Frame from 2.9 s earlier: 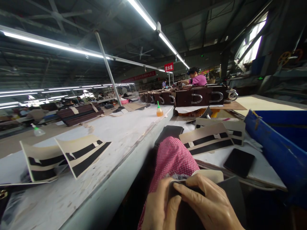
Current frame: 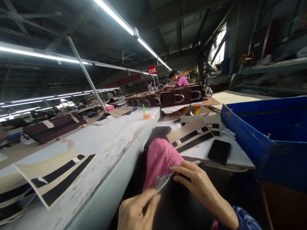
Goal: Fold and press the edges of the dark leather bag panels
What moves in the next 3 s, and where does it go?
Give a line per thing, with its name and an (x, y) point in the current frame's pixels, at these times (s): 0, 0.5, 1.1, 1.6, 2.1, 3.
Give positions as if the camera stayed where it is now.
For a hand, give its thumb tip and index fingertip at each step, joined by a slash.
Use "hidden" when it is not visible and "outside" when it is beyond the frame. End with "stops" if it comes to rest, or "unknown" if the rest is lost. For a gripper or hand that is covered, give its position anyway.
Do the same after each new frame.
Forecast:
dark leather bag panel with wrapped handle: (180, 204) (177, 204) (179, 190) (195, 196) (196, 198) (195, 202)
left hand: (157, 194)/(160, 199) (149, 195)/(152, 196) (153, 183)/(158, 174) unknown
right hand: (175, 176)/(168, 170) (171, 176)/(167, 180) (190, 172)/(190, 166) (209, 165)/(208, 176) (207, 165)/(211, 178) (209, 173)/(215, 177)

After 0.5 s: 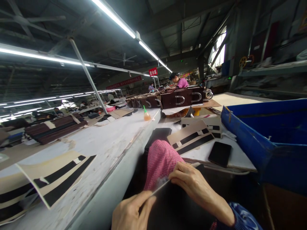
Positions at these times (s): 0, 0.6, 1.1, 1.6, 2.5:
dark leather bag panel with wrapped handle: (177, 206) (180, 192) (196, 198) (196, 200) (195, 204)
left hand: (149, 196)/(153, 198) (153, 185)/(159, 176) unknown
right hand: (171, 177)/(168, 182) (191, 174)/(191, 168) (210, 167)/(209, 178) (207, 167)/(212, 180) (210, 175)/(215, 179)

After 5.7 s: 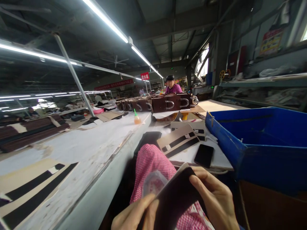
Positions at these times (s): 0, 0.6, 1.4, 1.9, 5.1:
dark leather bag panel with wrapped handle: (175, 198) (182, 201) (190, 203) (195, 203) (177, 201)
right hand: (188, 176)/(187, 180) (193, 176)/(196, 185) (198, 180)/(200, 191) (201, 183)/(203, 198) (176, 202)/(176, 187)

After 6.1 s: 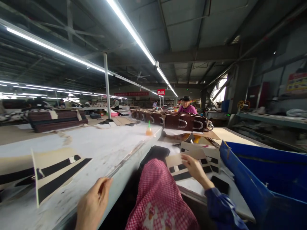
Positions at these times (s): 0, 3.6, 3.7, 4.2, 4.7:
bag panel with beige, black-striped backing: (59, 171) (166, 226) (168, 226) (173, 229) outside
left hand: (110, 182)/(109, 186) (141, 211)/(141, 202) (148, 206)/(154, 199) (148, 218)/(150, 200) (146, 215)/(152, 202)
right hand: (183, 159)/(183, 156) (162, 216)/(152, 212) (160, 214)/(152, 206) (163, 212)/(153, 207) (163, 210)/(153, 204)

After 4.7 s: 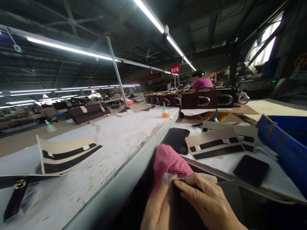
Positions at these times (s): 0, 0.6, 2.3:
left hand: (168, 189)/(173, 178) (175, 186)/(179, 183) (168, 190)/(175, 179)
right hand: (186, 187)/(174, 181) (183, 190)/(171, 182) (187, 185)/(183, 185)

